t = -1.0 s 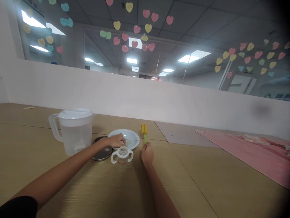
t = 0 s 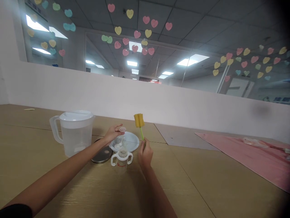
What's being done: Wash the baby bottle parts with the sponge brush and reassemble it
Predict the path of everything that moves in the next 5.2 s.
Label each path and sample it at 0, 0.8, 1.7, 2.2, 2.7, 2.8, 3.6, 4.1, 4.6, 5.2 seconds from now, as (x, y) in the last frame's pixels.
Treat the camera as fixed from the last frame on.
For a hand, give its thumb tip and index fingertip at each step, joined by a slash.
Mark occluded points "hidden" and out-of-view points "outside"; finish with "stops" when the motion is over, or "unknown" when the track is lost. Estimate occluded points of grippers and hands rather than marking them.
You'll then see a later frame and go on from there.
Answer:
yellow sponge brush with green handle: (141, 128) (137, 132) (135, 132) (134, 132) (132, 133) (133, 133) (135, 133) (125, 141) (135, 132) (135, 134)
bottle straw with round disc and weight: (122, 133) (124, 132) (125, 126) (126, 125) (101, 144) (102, 145) (97, 150) (94, 154) (94, 154) hidden
clear dome bottle cap: hidden hidden hidden hidden hidden hidden (118, 132) (118, 135) (102, 139) (103, 141)
left hand: (126, 132)/(123, 124) (129, 128)/(124, 121) (128, 123)/(126, 123) (128, 125)/(125, 125) (103, 140)/(103, 141) (101, 142)/(103, 143) (118, 135)/(119, 129) (120, 126)/(122, 131) (103, 139)/(107, 130) (117, 137)/(121, 135)
right hand: (143, 141)/(142, 138) (141, 142)/(141, 140) (139, 143)/(138, 142) (138, 143)/(137, 141) (138, 143)/(137, 142) (138, 143)/(137, 142) (139, 143)/(138, 143) (133, 148)/(134, 147) (141, 142)/(141, 144) (141, 142)/(141, 145)

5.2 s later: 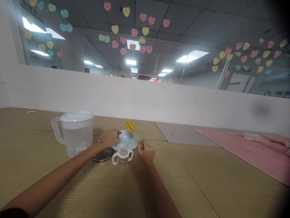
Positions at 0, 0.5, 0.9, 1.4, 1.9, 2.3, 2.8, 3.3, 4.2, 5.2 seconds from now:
yellow sponge brush with green handle: (135, 133) (136, 132) (132, 134) (134, 132) (133, 133) (132, 133) (129, 135) (128, 137) stops
white screw collar ring: (120, 146) (120, 146) (120, 146) (120, 146) (117, 144) (116, 142) (114, 140) (101, 141) (103, 148) (102, 151)
clear silicone nipple: hidden (125, 139) (121, 130) hidden hidden hidden hidden hidden hidden hidden
left hand: (117, 137)/(121, 135) (127, 141)/(126, 140) (122, 129)/(121, 126) (101, 150)/(106, 143) unknown
right hand: (141, 141)/(141, 143) (142, 141)/(141, 144) (138, 143)/(138, 146) (141, 142)/(141, 144) (140, 142)/(140, 143) (138, 142)/(139, 144) (136, 144)/(137, 145) (136, 144)/(136, 145) stops

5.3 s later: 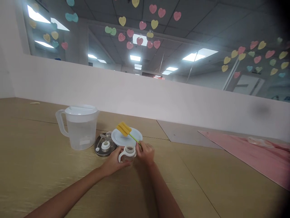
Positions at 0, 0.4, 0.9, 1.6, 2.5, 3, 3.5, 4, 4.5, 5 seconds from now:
yellow sponge brush with green handle: (129, 134) (129, 135) (128, 135) (128, 136) (135, 137) hidden hidden hidden hidden hidden
clear baby bottle with white handles: (128, 154) (128, 155) (127, 155) (109, 134) (120, 126) (121, 136) (127, 153) stops
thin wire straw brush: hidden hidden hidden hidden hidden hidden (126, 138) (129, 141) (136, 140) (134, 140)
left hand: (131, 162)/(129, 149) (131, 165)/(132, 150) (131, 165)/(132, 151) (109, 137)/(109, 126) (112, 128)/(121, 122) (124, 141)/(122, 135) (131, 162)/(131, 150) (112, 141)/(112, 144) (100, 143)/(103, 141) (101, 142)/(101, 144)
right hand: (138, 143)/(138, 145) (138, 143)/(138, 146) (138, 143)/(138, 145) (140, 141)/(143, 149) (147, 140)/(148, 148) (147, 145)/(147, 150) (146, 143)/(145, 144) (140, 140)/(139, 142) (140, 143)/(138, 141) (137, 139)/(135, 140)

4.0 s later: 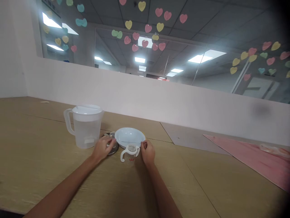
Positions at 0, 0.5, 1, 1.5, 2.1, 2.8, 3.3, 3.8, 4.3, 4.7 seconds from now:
bottle straw with round disc and weight: hidden hidden hidden (117, 135) (125, 141) (125, 142) (126, 141) (127, 143) stops
thin wire straw brush: (132, 142) (139, 141) (137, 141) (138, 139) (135, 145) (132, 147) (133, 148) (131, 149) (132, 147) (133, 146)
left hand: (115, 141)/(115, 144) (103, 142)/(107, 141) (104, 142)/(105, 143) (118, 136)/(120, 133) (126, 143)/(129, 143) (126, 142)/(129, 142) (126, 141)/(129, 142) (127, 141)/(130, 142) (130, 143)/(134, 144) (130, 143)/(133, 143)
right hand: (143, 142)/(142, 144) (143, 144)/(141, 143) (140, 140)/(138, 141) (145, 139)/(142, 138) (145, 155)/(139, 153) (138, 158)/(134, 157) (141, 158)/(136, 157) (136, 154)/(132, 153) (130, 148)/(127, 147) (129, 147)/(127, 143)

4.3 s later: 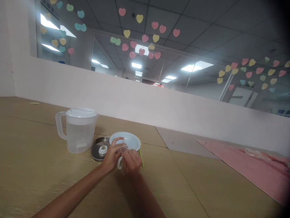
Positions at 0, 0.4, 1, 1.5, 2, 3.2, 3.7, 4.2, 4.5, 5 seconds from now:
bottle straw with round disc and weight: (124, 148) (123, 147) (128, 142) (132, 137) (126, 145) (118, 166) stops
white screw collar ring: (103, 150) (103, 150) (103, 150) hidden hidden hidden (103, 147) (105, 141) (120, 156) (113, 154)
thin wire straw brush: (127, 152) (128, 150) (129, 148) (136, 143) hidden (131, 146) (126, 145) (126, 145) hidden hidden
left hand: (125, 148)/(129, 149) (125, 147)/(128, 147) (129, 140)/(132, 142) (132, 136)/(134, 137) (127, 142)/(124, 144) (119, 151)/(121, 140) (104, 146)/(106, 142) (103, 139)/(105, 138) (115, 155)/(119, 151) (109, 144)/(111, 145)
right hand: (125, 153)/(121, 152) (123, 152)/(121, 148) (129, 155)/(126, 150) (139, 151)/(137, 145) (145, 145)/(141, 142) (141, 146)/(137, 149) (132, 151)/(129, 148) (133, 152)/(131, 147) (112, 165)/(120, 147) (109, 160)/(112, 148)

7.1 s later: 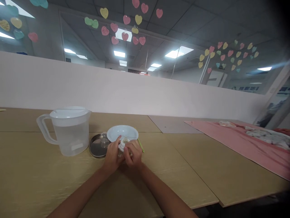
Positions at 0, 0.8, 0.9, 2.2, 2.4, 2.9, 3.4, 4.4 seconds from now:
clear dome bottle cap: (103, 140) (103, 140) (103, 140) (103, 142) (104, 142) (104, 142) (113, 141) (124, 140)
left hand: (125, 151)/(122, 137) (128, 153)/(122, 135) (127, 153)/(122, 135) (105, 143)/(105, 135) (106, 145)/(106, 138) (104, 142)/(103, 137) (114, 146)/(110, 140) (124, 151)/(120, 134)
right hand: (126, 148)/(124, 150) (127, 146)/(126, 134) (126, 146)/(125, 135) (120, 144)/(123, 139) (120, 144)/(122, 138) (120, 144)/(122, 138) (120, 148)/(125, 135) (122, 145)/(128, 133)

